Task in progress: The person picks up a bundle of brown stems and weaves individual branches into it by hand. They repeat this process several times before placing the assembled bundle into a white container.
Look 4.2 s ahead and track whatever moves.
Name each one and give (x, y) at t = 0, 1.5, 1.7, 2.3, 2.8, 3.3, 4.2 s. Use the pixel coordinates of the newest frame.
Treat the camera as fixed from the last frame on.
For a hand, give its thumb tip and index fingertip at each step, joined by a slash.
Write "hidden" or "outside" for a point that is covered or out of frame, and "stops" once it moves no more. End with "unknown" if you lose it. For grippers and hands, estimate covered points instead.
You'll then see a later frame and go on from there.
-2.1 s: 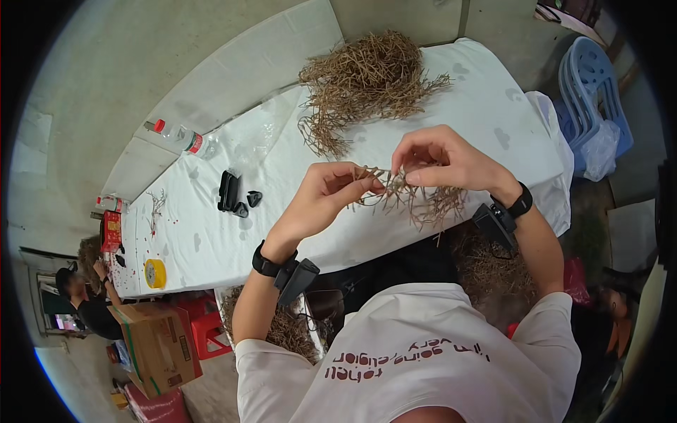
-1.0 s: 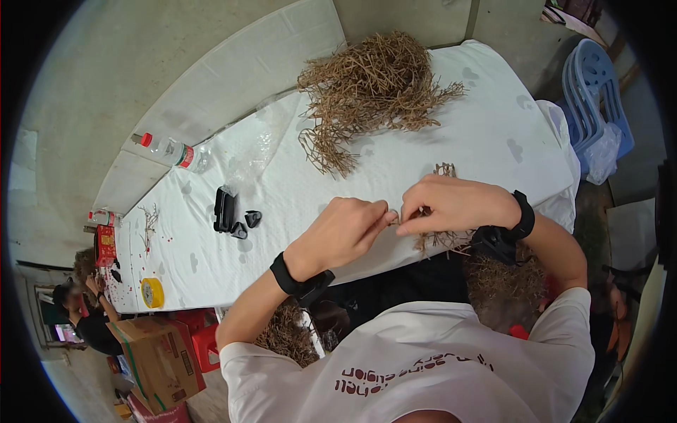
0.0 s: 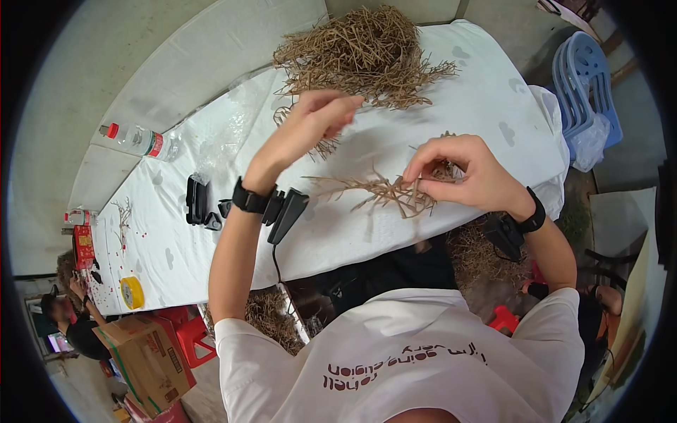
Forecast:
dry brown branching stem: (400, 190) (397, 203) (399, 203) (390, 211) (402, 210) (411, 214) (442, 168)
bundle of short brown stems: hidden (351, 190) (348, 186) (312, 207) (353, 202) (367, 227) (297, 217)
left hand: (356, 98)/(350, 125) (364, 204)/(365, 194) (357, 191)/(360, 177) (349, 210)/(339, 204) (389, 219)/(354, 211) (384, 236)/(357, 231) (328, 220)/(288, 232)
right hand: (425, 183)/(412, 179) (406, 214)/(369, 167) (400, 208)/(374, 173) (392, 207)/(387, 216) (389, 207)/(386, 203) (394, 228)/(397, 223) (429, 127)/(427, 136)

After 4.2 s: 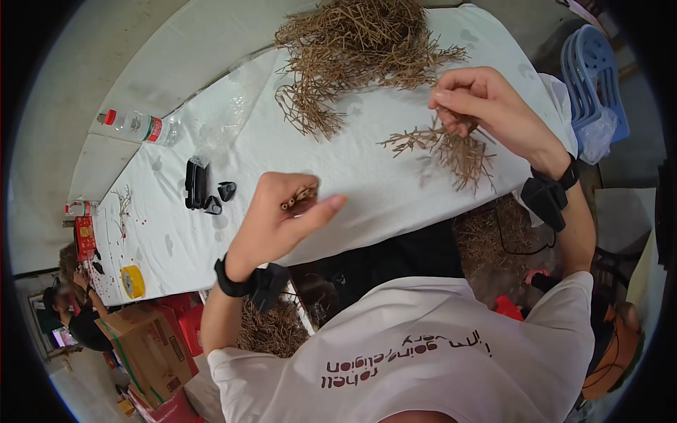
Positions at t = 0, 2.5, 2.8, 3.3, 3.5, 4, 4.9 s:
dry brown branching stem: (453, 148) (433, 150) (482, 130) (442, 148) (447, 147) (448, 140) (442, 127)
bundle of short brown stems: (299, 198) hidden (278, 191) (328, 147) (383, 152) (385, 160) (351, 153)
left hand: (332, 201)/(290, 213) (377, 204)/(373, 208) (305, 192)/(301, 199) (393, 163)/(342, 158) (423, 172)/(370, 150) (420, 163)/(387, 163) (397, 137)/(374, 158)
right hand: (439, 104)/(437, 114) (423, 200)/(422, 203) (466, 103)/(459, 117) (430, 117)/(420, 130) (422, 120)/(416, 134) (424, 121)/(409, 120) (415, 124)/(416, 129)

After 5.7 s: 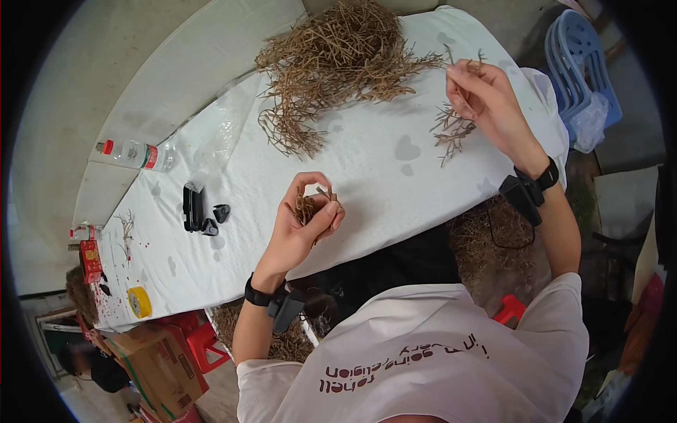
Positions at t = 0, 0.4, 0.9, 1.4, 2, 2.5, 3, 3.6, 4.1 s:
dry brown branching stem: (458, 111) (455, 124) (440, 145) (392, 174) (408, 181) (397, 190) (404, 193) (404, 168) (392, 165)
bundle of short brown stems: (309, 208) (314, 209) (382, 170) (321, 163) (308, 178) (332, 182) (342, 212) (279, 186) (324, 156)
left hand: (334, 205)/(328, 209) (334, 203)/(324, 212) (408, 174)/(397, 157) (364, 158)/(363, 164) (350, 170)/(350, 159) (359, 188)/(368, 167) (316, 210)/(332, 196) (310, 173)/(305, 189) (361, 169)/(330, 170)
right hand: (452, 69)/(457, 92) (517, 95)/(515, 136) (483, 95)/(474, 148) (407, 172)/(381, 128) (382, 159)/(380, 177) (370, 175)/(370, 192) (400, 193)/(410, 198) (396, 151)/(404, 163) (405, 176)/(393, 149)

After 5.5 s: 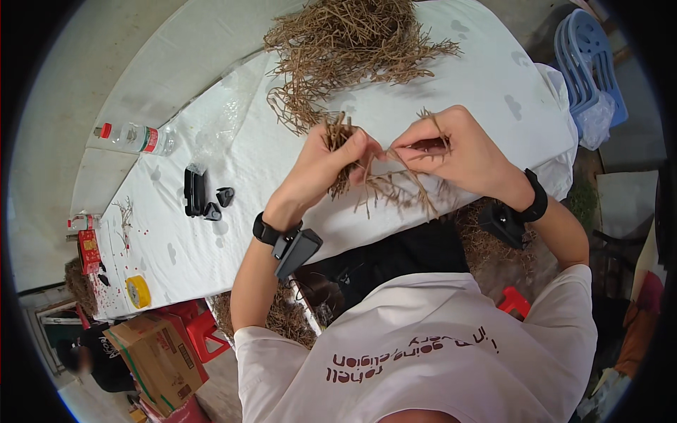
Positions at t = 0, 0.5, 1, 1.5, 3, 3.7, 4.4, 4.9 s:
dry brown branching stem: (407, 174) (413, 174) (436, 170) (440, 199) (426, 163) (428, 179) (430, 140) (415, 115)
bundle of short brown stems: (340, 148) (353, 151) (338, 150) (342, 198) (349, 155) (347, 170) (297, 157) (397, 157)
left hand: (369, 128)/(372, 152) (387, 168)/(375, 170) (374, 155)/(368, 154) (363, 205)/(362, 200) (387, 152)/(361, 162) (369, 180)/(348, 178) (333, 150)/(324, 149) (409, 167)/(389, 145)
right hand: (405, 161)/(394, 149) (408, 165)/(406, 166) (407, 156)/(409, 162) (433, 191)/(435, 186) (405, 157)/(408, 148) (429, 170)/(426, 173) (415, 124)/(421, 121) (405, 127)/(408, 129)

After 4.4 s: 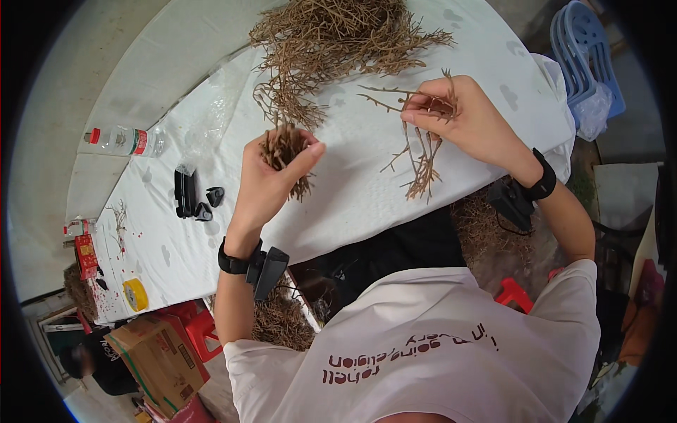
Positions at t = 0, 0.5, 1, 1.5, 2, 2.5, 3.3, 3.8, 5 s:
dry brown branching stem: (423, 132) (407, 107) (410, 124) (445, 149) (515, 109) (530, 138) (528, 134) (552, 121) hidden
bundle of short brown stems: (285, 154) (388, 151) (346, 158) (326, 224) (318, 193) (345, 200) (344, 215) (336, 216) (210, 360)
left hand: (321, 145)/(312, 145) (401, 161)/(380, 139) (375, 151)/(376, 161) (320, 232)/(336, 228) (345, 199)/(338, 206) (370, 204)/(360, 208) (369, 218)/(359, 217) (361, 221)/(351, 218) (189, 351)/(194, 352)
right hand: (407, 116)/(412, 114) (395, 120)/(399, 121) (399, 152)/(406, 155) (455, 156)/(463, 160) (549, 145)/(511, 137) (567, 164)/(572, 154) (544, 161)/(552, 132) (580, 125)/(580, 122) (548, 128)/(544, 130)

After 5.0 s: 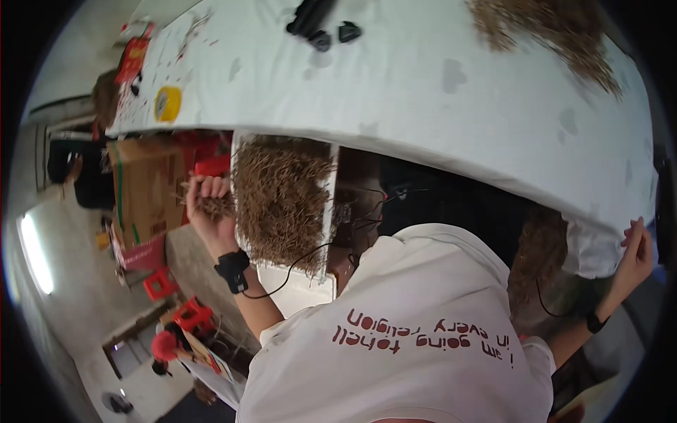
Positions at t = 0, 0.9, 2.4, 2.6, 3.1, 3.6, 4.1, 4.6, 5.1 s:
large tangled brown branching stem: hidden hidden outside outside hidden (591, 207) (558, 163) (556, 167) (545, 157)
left hand: (192, 181)/(198, 184) (242, 268)/(250, 269) outside outside unknown
right hand: (638, 224)/(633, 223) (637, 187)/(634, 187) (569, 55)/(576, 40) (570, 58)/(577, 43) (588, 38)/(598, 37) (594, 176)/(592, 98) (548, 146)/(563, 115) (563, 141)/(547, 96) (557, 131)/(542, 79)

